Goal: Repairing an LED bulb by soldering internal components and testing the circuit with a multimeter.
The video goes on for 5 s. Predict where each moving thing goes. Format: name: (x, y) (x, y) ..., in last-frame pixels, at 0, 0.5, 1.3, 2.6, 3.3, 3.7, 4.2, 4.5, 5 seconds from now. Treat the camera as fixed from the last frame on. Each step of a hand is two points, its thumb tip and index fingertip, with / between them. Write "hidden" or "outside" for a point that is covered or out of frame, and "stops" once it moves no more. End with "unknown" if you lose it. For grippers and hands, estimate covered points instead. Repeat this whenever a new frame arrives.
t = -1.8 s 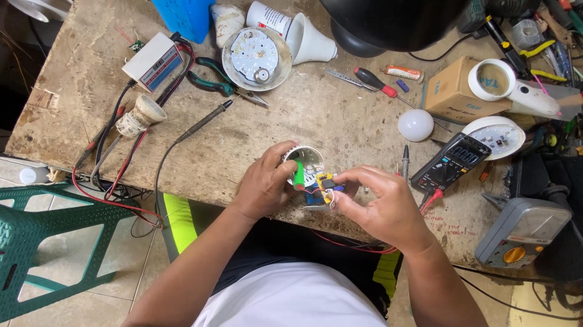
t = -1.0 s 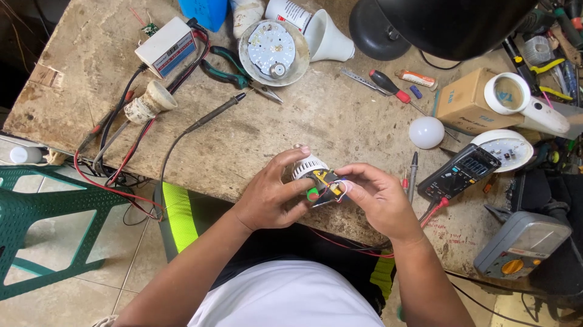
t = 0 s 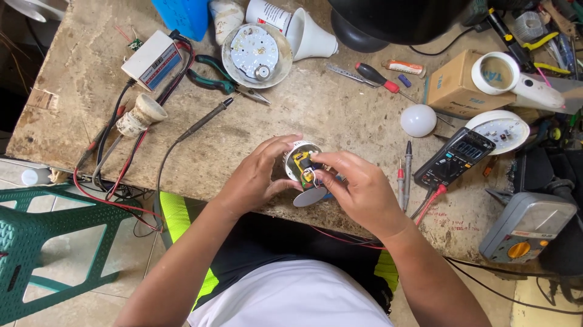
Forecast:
white LED bulb housing: (302, 161) (298, 155) (290, 145) (293, 137) (292, 135) (290, 133) (286, 127) stops
driver circuit board with green battery: (306, 167) (300, 156) (287, 145) (292, 137) (288, 137) (288, 135) (283, 127) stops
round LED plate with wires: (310, 196) (304, 187) (294, 176) (295, 171) (291, 169) (290, 168) (288, 164) stops
left hand: (302, 185)/(298, 144) (300, 182)/(290, 140) (287, 163)/(281, 125) (285, 154)/(270, 138) (278, 151)/(266, 133) (278, 150)/(265, 132) (272, 145)/(263, 127) (267, 142)/(264, 121) (269, 142)/(266, 120)
right hand: (318, 172)/(310, 158) (321, 160)/(312, 153) (302, 142)/(294, 134) (306, 137)/(301, 128) (302, 134)/(297, 132) (301, 131)/(297, 132) (297, 122)/(296, 124) (293, 119)/(294, 123) (294, 122)/(297, 127)

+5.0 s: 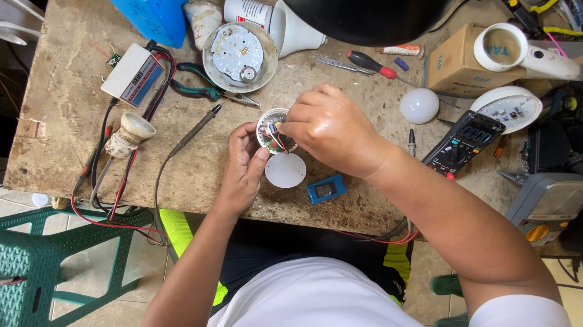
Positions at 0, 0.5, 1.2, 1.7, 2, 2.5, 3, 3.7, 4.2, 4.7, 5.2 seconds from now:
white LED bulb housing: (277, 130) (279, 131) (282, 133) (287, 140) (297, 141) (296, 138) (300, 143) (291, 139) (289, 139) (291, 139) (280, 131)
driver circuit board with green battery: (275, 133) (277, 133) (278, 136) (284, 142) (293, 143) (295, 142) (304, 146) (293, 143) (289, 141) (296, 139) (282, 133)
round LED plate with wires: (285, 170) (285, 169) (287, 172) (292, 176) (299, 175) (299, 176) (307, 179) (307, 174) (308, 170) (315, 180) (286, 160)
left hand: (263, 150)/(258, 126) (265, 151)/(259, 126) (270, 152)/(262, 128) (278, 162)/(262, 135) (293, 164)/(281, 123) (295, 163)/(279, 121) (302, 168)/(284, 128) (291, 163)/(273, 127) (288, 160)/(272, 122) (282, 158)/(271, 123) (271, 150)/(262, 130)
right hand: (286, 127)/(290, 132) (287, 128)/(290, 132) (289, 131)/(291, 136) (294, 137)/(294, 141) (306, 137)/(305, 140) (300, 163)/(310, 146) (306, 157)/(315, 151) (302, 152)/(297, 138) (298, 148)/(297, 142) (307, 148)/(309, 146) (293, 135)/(287, 123)

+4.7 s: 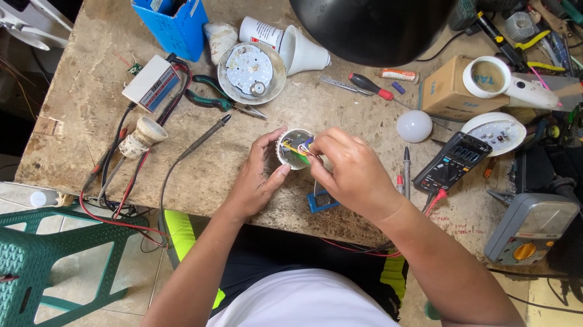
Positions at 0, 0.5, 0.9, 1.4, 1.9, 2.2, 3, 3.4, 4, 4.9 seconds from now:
white LED bulb housing: (295, 149) (285, 141) (289, 137) (290, 134) (290, 134) (294, 138) (290, 136) (290, 141) (290, 143) (289, 138)
driver circuit board with green battery: (300, 149) (287, 143) (292, 140) (294, 135) (295, 136) (297, 141) (289, 136) stops
round LED plate with wires: (316, 188) (290, 168) (300, 173) (304, 167) hidden hidden (322, 175) stops
left hand: (286, 166)/(277, 134) (276, 158)/(268, 139) (277, 150)/(287, 141) (298, 154)/(290, 140) (296, 156)/(291, 141) (299, 161)/(294, 147) (301, 162)/(268, 125) (299, 162)/(269, 124) (298, 162)/(272, 126) (299, 160)/(277, 131)
right hand: (310, 157)/(311, 156) (297, 145)/(292, 134) (301, 144)/(296, 136) (307, 139)/(296, 134) (322, 137)/(318, 120) (310, 148)/(305, 125) (300, 135)/(299, 130) (300, 141)/(298, 132) stops

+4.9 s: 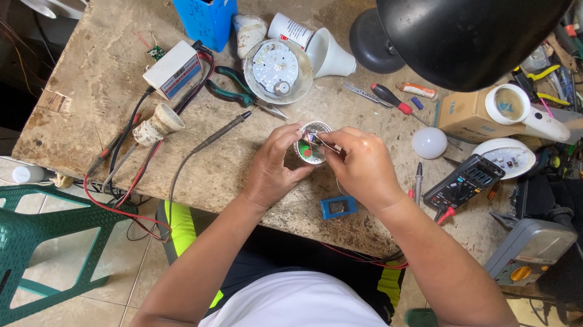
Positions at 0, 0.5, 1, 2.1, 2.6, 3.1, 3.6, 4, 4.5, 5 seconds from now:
white LED bulb housing: (312, 143) (311, 140) (313, 142) (311, 137) (309, 137) (322, 140) stops
driver circuit board with green battery: (310, 142) (309, 142) (310, 144) (310, 135) (307, 137) (321, 140) (323, 135) stops
round LED plate with wires: (341, 186) (339, 184) hidden (342, 166) (337, 169) (357, 174) (351, 172) (350, 173) (344, 173) (339, 178)
left hand: (319, 165)/(303, 134) (319, 161)/(310, 134) (317, 162)/(309, 139) (316, 161)/(304, 132) (312, 160)/(301, 131) (321, 165)/(320, 127) stops
right hand: (326, 149)/(319, 138) (326, 147)/(318, 135) (327, 148)/(320, 144) (322, 133)/(317, 120) (321, 137)/(318, 130) (338, 144)/(333, 135) (337, 143)/(331, 135) (338, 144)/(333, 134) (336, 146)/(332, 134) (337, 146)/(336, 138)

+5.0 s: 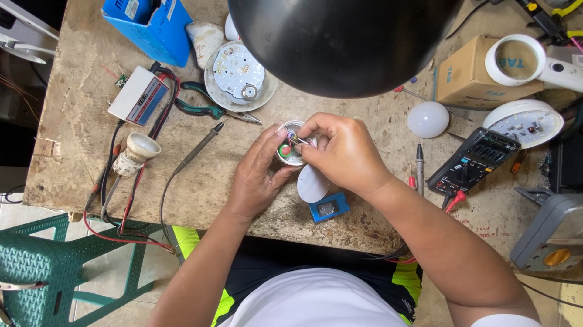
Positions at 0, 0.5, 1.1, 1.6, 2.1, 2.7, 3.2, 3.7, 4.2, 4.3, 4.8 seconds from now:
driver circuit board with green battery: (291, 141) (287, 140) (282, 141) (284, 142) (284, 151) (283, 150) (285, 151) (279, 146) (280, 148) (279, 148) (286, 152)
round LED plate with wires: (312, 183) (315, 182) (311, 180) (315, 182) (313, 191) (313, 191) (321, 192) (309, 181) (307, 180) (304, 183) hidden
left hand: (298, 168)/(285, 130) (293, 168)/(277, 128) (288, 164)/(277, 135) (292, 166)/(278, 141) (292, 171)/(262, 139) (292, 170)/(265, 145) (294, 172)/(264, 140) (287, 167)/(261, 135) (286, 167)/(281, 141) (287, 168)/(282, 144) (293, 173)/(285, 152)
right hand: (306, 149)/(303, 141) (308, 146)/(300, 138) (302, 145)/(296, 138) (299, 146)/(289, 136) (299, 154)/(286, 147) (297, 154)/(290, 151) (302, 155)/(293, 153) (294, 145)/(286, 147) (293, 151)/(284, 152) (288, 154)/(278, 161) (292, 163)/(281, 165)

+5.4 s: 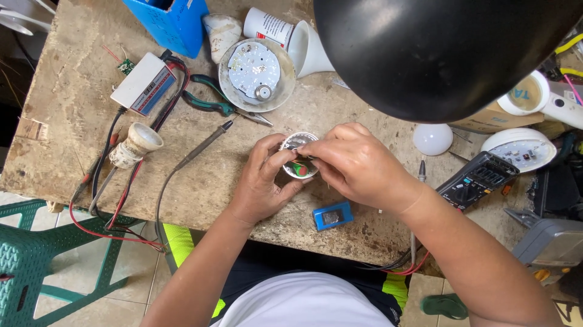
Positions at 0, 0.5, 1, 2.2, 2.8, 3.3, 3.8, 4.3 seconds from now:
white LED bulb housing: (299, 155) (298, 155) (302, 165) (301, 166) (298, 166) (299, 167) (298, 163) (305, 166)
driver circuit board with green battery: (300, 162) (296, 159) (299, 167) (301, 171) (299, 179) (297, 169) (303, 171) (313, 172)
left hand: (307, 177)/(296, 153) (307, 177)/(285, 142) (303, 181)/(283, 151) (310, 178)/(286, 160) (309, 182)/(285, 172) (305, 179)/(283, 157) (296, 174)/(275, 150) (307, 179)/(290, 157)
right hand: (315, 161)/(306, 154) (308, 160)/(304, 161) (310, 171)/(304, 168) (310, 173)/(316, 173) (310, 183)/(313, 183) (310, 172)/(307, 167) (324, 176)/(314, 173) (344, 179)/(339, 169)

